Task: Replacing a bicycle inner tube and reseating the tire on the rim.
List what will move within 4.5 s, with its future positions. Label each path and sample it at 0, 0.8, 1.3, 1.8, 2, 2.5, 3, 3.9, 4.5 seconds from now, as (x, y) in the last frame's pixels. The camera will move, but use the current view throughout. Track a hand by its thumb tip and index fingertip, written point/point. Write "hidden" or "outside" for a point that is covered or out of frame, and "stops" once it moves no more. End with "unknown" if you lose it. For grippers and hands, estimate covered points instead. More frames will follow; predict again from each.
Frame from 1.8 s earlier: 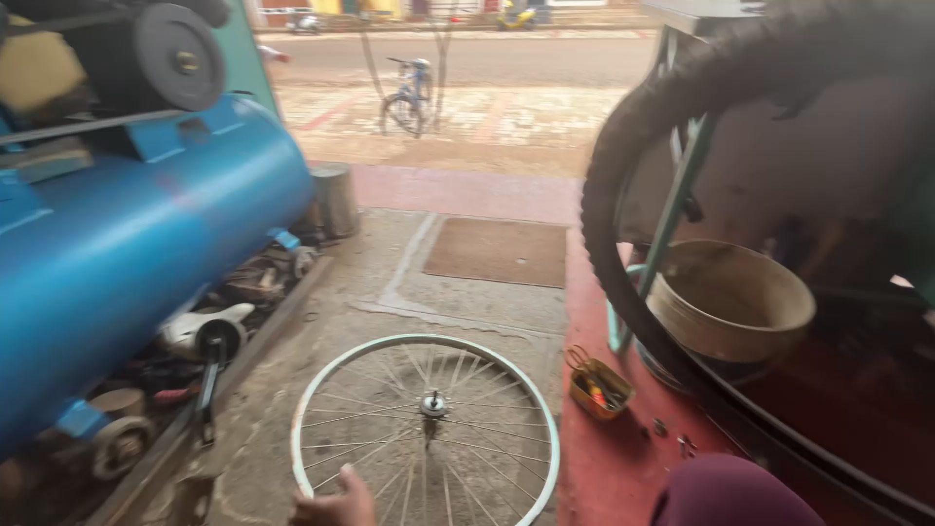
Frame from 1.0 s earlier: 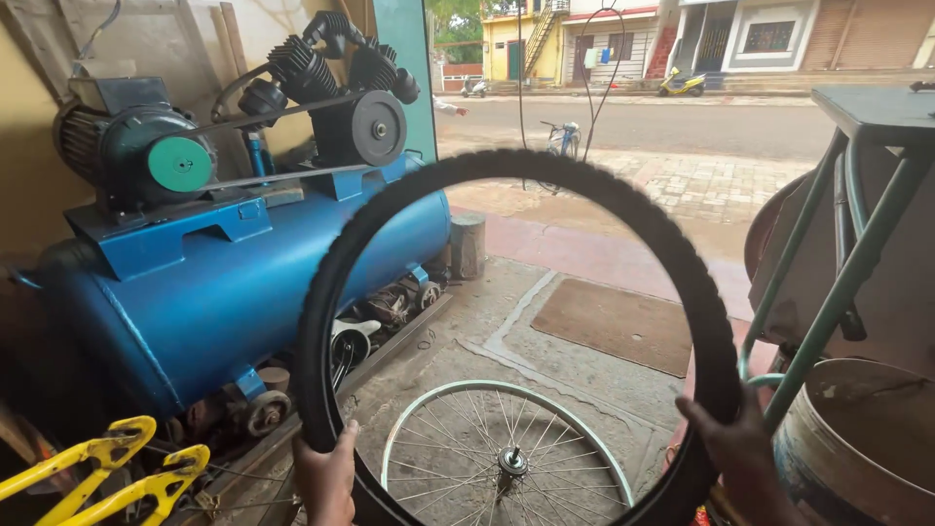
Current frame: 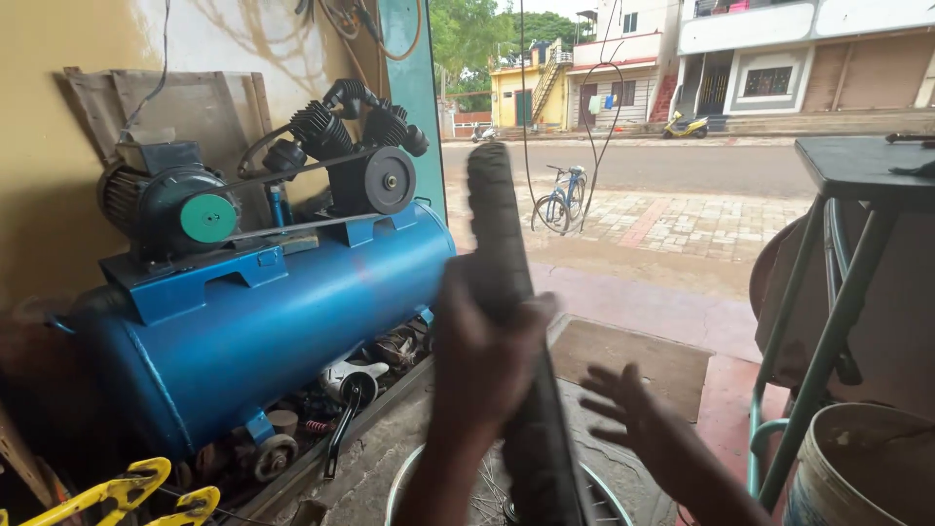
black knobby bicycle tire: (519, 351) (553, 421) outside outside (503, 520) outside outside outside (510, 508)
left hand: (545, 301)/(504, 274) (388, 514)/outside outside/(349, 520) outside outside outside outside outside outside
right hand: (631, 382)/(609, 393) (739, 426)/(691, 430) outside outside outside outside outside outside outside

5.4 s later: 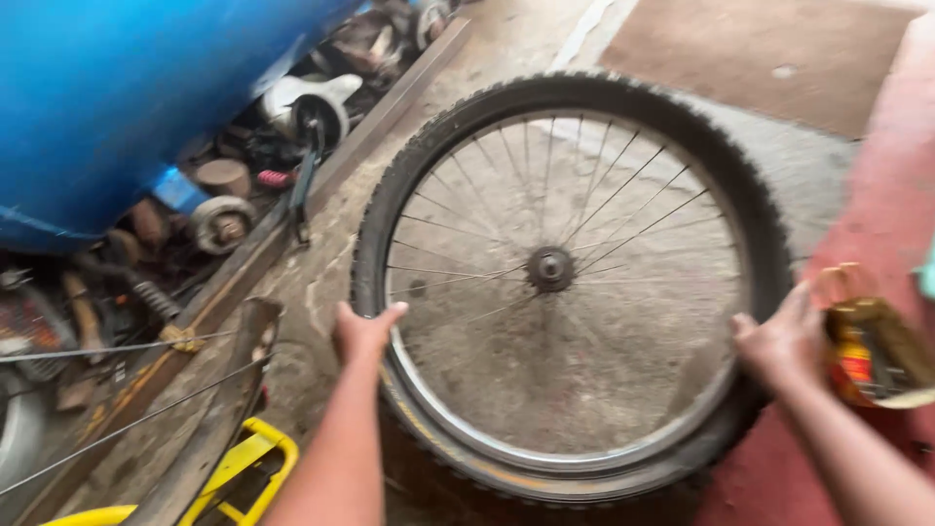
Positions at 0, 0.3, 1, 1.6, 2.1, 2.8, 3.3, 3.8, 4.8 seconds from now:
black knobby bicycle tire: (570, 286) (588, 271) (598, 271) (566, 278) (612, 284) (596, 283) (597, 284) (596, 289) (593, 294)
silver spoked bicycle wheel rim: (555, 278) (570, 266) (583, 261) (565, 269) (610, 272) (592, 268) (591, 269) (588, 275) (580, 280)
left hand: (401, 306)/(350, 306) (409, 329)/(387, 320) (432, 337)/(401, 360) (417, 378)/(408, 372) (454, 349)/(427, 359) (436, 380)/(425, 371) (434, 355)/(404, 365) (430, 375)/(415, 367) (338, 466)/(325, 467)
right hand: (736, 317)/(818, 283) (739, 272)/(818, 230) (469, 403)/(479, 361) (485, 451)/(495, 432) (474, 417)/(480, 381) (459, 426)/(459, 400) (468, 418)/(476, 402) (454, 432)/(466, 423) (508, 454)/(507, 443)

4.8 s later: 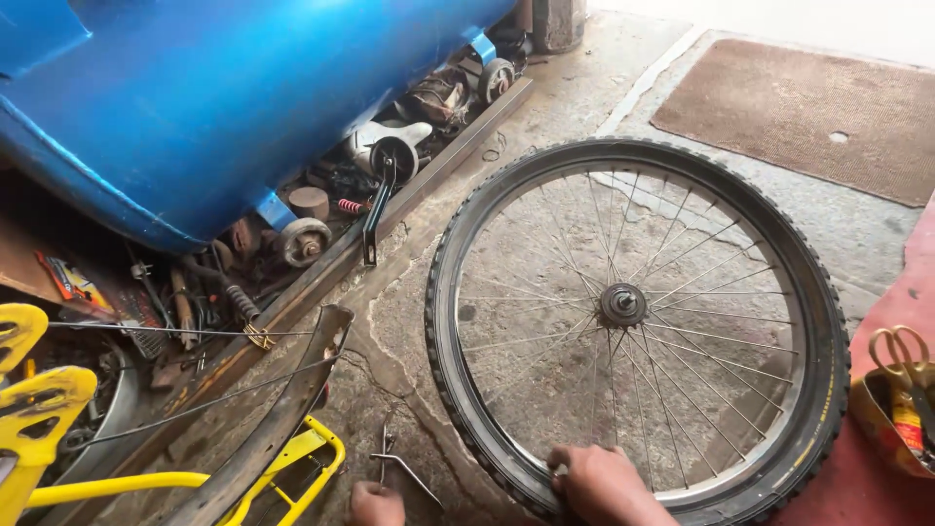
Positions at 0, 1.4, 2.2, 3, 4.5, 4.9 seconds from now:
black knobby bicycle tire: (637, 333) (640, 321) (645, 316) (649, 315) (656, 295) (648, 296)
silver spoked bicycle wheel rim: (625, 319) (634, 306) (637, 306) (638, 299) (643, 284) (634, 283)
flat-tipped metal tire lever: (384, 460) (590, 382) (584, 382) (590, 468) (608, 367) (599, 427)
left hand: (387, 485)/(375, 485) (494, 373)/(464, 364) (489, 361)/(470, 360) (510, 391)/(508, 409) (528, 378)/(506, 396) (523, 396)/(517, 415)
right hand: (554, 477)/(553, 468) (602, 378)/(576, 388) (559, 405)/(536, 419) (512, 515)/outside (553, 398)/(550, 410) (541, 505)/(548, 506)

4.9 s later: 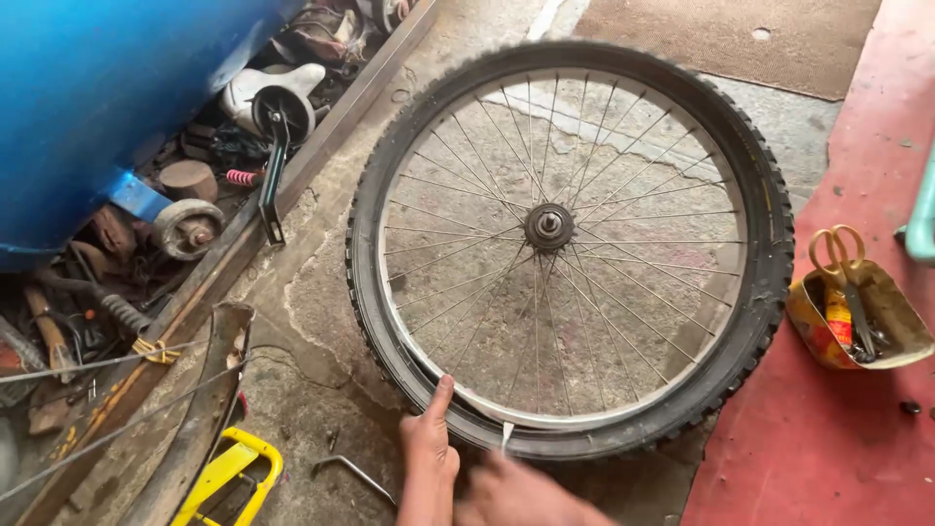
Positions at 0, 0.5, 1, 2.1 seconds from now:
black knobby bicycle tire: (570, 248) (552, 256) (557, 252) (567, 254)
flat-tipped metal tire lever: (504, 446) hidden hidden (505, 355)
left hand: (447, 381)/(444, 401) (449, 388)/(450, 391) (467, 390)/(465, 401) (441, 346)/(408, 349)
right hand: (474, 507)/(481, 506) (469, 456)/(469, 472) (538, 363)/(530, 357) (548, 296)/(532, 301)

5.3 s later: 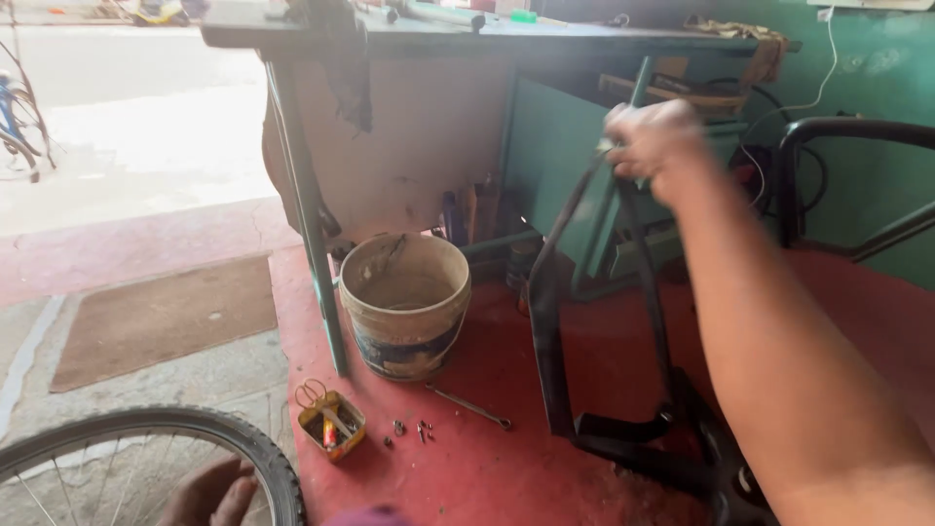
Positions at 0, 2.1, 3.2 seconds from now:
black rubber inner tube: (614, 343) (75, 263) outside

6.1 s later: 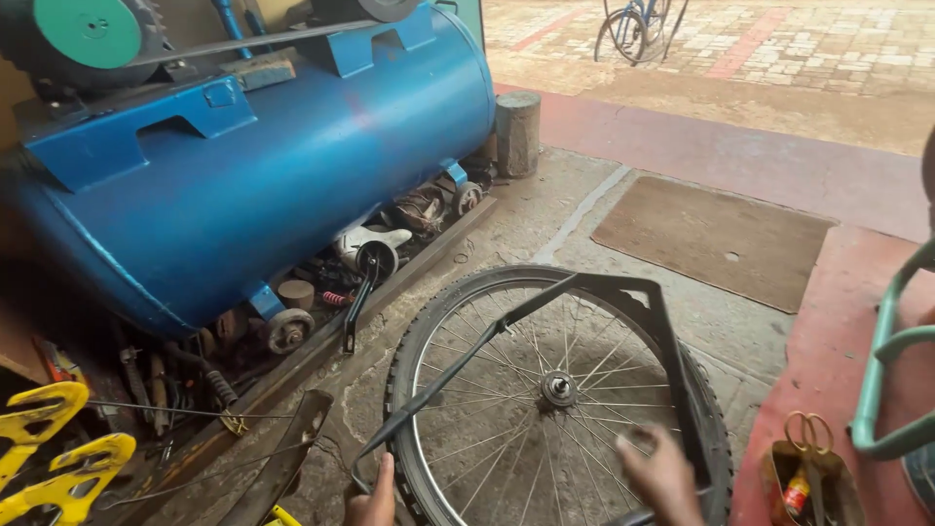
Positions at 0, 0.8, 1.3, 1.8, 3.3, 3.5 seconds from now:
black rubber inner tube: (548, 383) (601, 395) (585, 408) stops
right hand: (629, 452)/(646, 440) (710, 501)/(714, 464) outside/(582, 501) outside/(575, 486) outside/(599, 519) outside

